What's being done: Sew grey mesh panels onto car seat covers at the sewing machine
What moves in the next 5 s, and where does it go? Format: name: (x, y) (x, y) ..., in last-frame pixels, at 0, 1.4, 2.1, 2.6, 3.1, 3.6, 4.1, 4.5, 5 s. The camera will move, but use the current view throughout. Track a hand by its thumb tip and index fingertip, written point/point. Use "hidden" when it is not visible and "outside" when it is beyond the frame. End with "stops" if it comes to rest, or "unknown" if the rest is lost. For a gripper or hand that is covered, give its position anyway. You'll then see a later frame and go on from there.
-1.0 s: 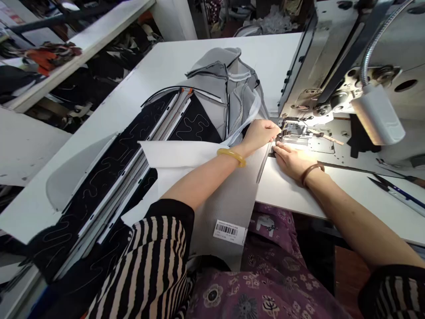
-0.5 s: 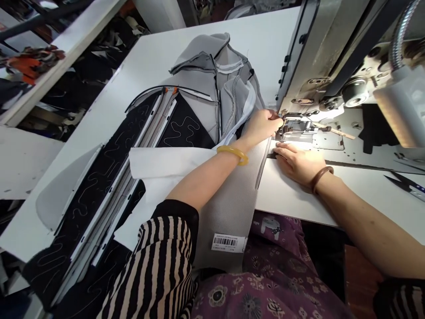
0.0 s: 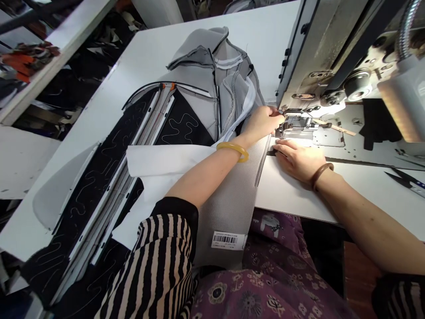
left hand: (281, 118)/(280, 123) (279, 116)/(279, 121) (279, 115)/(280, 120) (284, 116)/(283, 122) (279, 140)/(288, 138) (277, 173)/(276, 175) (276, 135)/(277, 144) (274, 128)/(276, 133) (273, 127)/(275, 131)
right hand: (277, 155)/(271, 149) (289, 136)/(293, 136) (289, 138)/(292, 136) (289, 120)/(290, 126) (288, 141)/(294, 147) (285, 169)/(283, 174) (272, 156)/(268, 152) (271, 154)/(262, 143) (271, 155)/(264, 144)

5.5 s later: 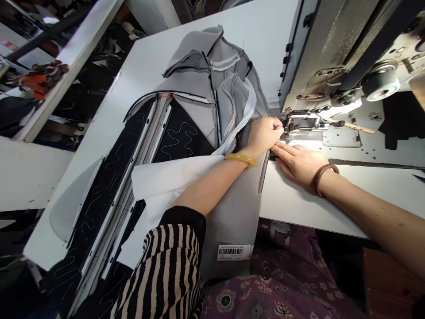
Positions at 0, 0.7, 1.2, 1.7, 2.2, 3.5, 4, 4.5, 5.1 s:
grey and black car seat cover with barcode label: (178, 168) (178, 168) (178, 168) (178, 168) (178, 168) (174, 168) (163, 169) (177, 181) (179, 183)
left hand: (278, 129)/(280, 133) (278, 129)/(281, 132) (278, 128)/(280, 132) (278, 128)/(281, 131) (280, 127)/(283, 130) (248, 136)/(260, 130) (224, 132)/(238, 116) (275, 163)/(279, 161) (276, 165)/(278, 154)
right hand: (277, 159)/(268, 146) (277, 160)/(268, 146) (277, 160)/(268, 146) (277, 159)/(269, 146) (277, 160)/(269, 147) (323, 157)/(328, 163) (323, 159)/(325, 165) (334, 152)/(336, 157) (331, 155)/(334, 158)

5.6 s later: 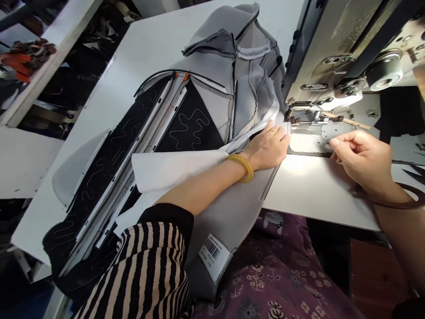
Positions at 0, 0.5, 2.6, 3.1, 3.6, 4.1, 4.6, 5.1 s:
grey and black car seat cover with barcode label: (183, 158) (184, 157) (187, 153) (185, 156) (184, 154) (187, 152) (187, 148) (186, 153)
blue-handled thread snips: (416, 175) (416, 175) (407, 165) (298, 126) (327, 147) (355, 157) stops
left hand: (283, 147)/(285, 142) (282, 145)/(283, 140) (288, 126)/(293, 127) (283, 121)/(282, 130) (282, 160)/(282, 163) (278, 149)/(284, 140) (278, 149)/(284, 139) (280, 148)/(281, 146)
right hand: (333, 144)/(334, 148) (333, 143)/(333, 148) (404, 169)/(408, 168) (293, 133)/(310, 136) (330, 154)/(336, 154) unknown

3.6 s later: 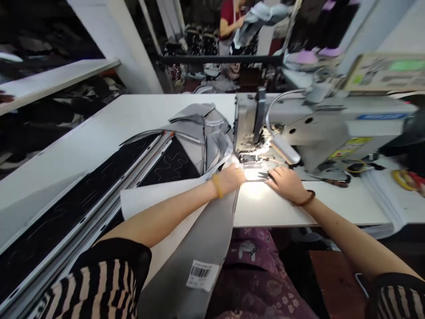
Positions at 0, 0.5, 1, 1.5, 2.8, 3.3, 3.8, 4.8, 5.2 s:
grey and black car seat cover with barcode label: (166, 191) (168, 189) (168, 186) (167, 190) (173, 187) (175, 186) (179, 189) (184, 180) (187, 173)
blue-handled thread snips: (267, 176) (281, 180) stops
left hand: (242, 186)/(243, 190) (239, 180)/(242, 174) (239, 181)/(242, 173) (240, 180)/(241, 178) (238, 175)/(241, 176) (239, 179)/(238, 181) (246, 207)/(239, 196) (250, 196)/(243, 191) (242, 187)/(241, 189)
right hand: (269, 180)/(273, 180) (350, 96)/(349, 93) (346, 91)/(351, 89) (267, 194)/(262, 196) (242, 193)/(238, 192) (246, 191)/(246, 191) (249, 230)/(251, 231) (251, 216)/(246, 220) (251, 208)/(245, 212)

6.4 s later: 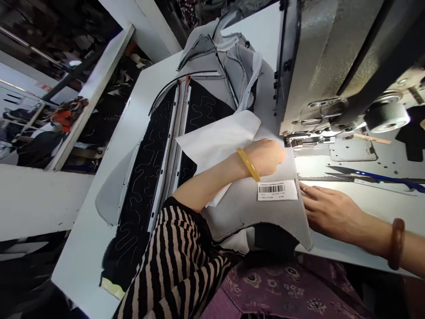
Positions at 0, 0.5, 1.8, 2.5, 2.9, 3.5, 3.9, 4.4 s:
grey and black car seat cover with barcode label: (211, 137) (211, 127) (209, 119) (208, 121) (209, 121) (208, 114) (209, 106) (205, 103)
left hand: (266, 160)/(271, 167) (283, 180)/(275, 173) (262, 165)/(285, 158) (277, 171)/(290, 173) (281, 196)/(289, 178) (280, 179)/(286, 162) (279, 166)/(283, 153) (281, 155)/(281, 145)
right hand: (301, 204)/(295, 210) (303, 195)/(292, 201) (296, 192)/(288, 192) (296, 199)/(289, 192) (298, 202)/(286, 195) (295, 190)/(286, 180) (291, 181)/(285, 167) (291, 180)/(286, 167)

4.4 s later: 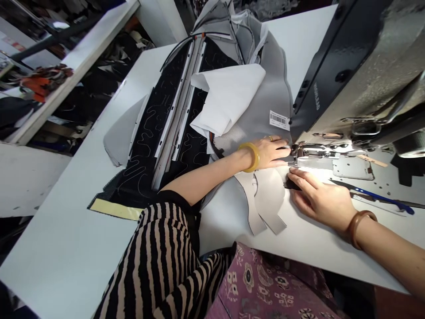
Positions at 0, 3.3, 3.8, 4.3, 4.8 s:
grey and black car seat cover with barcode label: (216, 99) outside hidden hidden hidden
left hand: (285, 163)/(285, 153) (175, 111)/(181, 98) outside outside outside/(143, 313)
right hand: (294, 189)/(289, 175) (183, 114)/(187, 112) (189, 172)/(185, 160) unknown

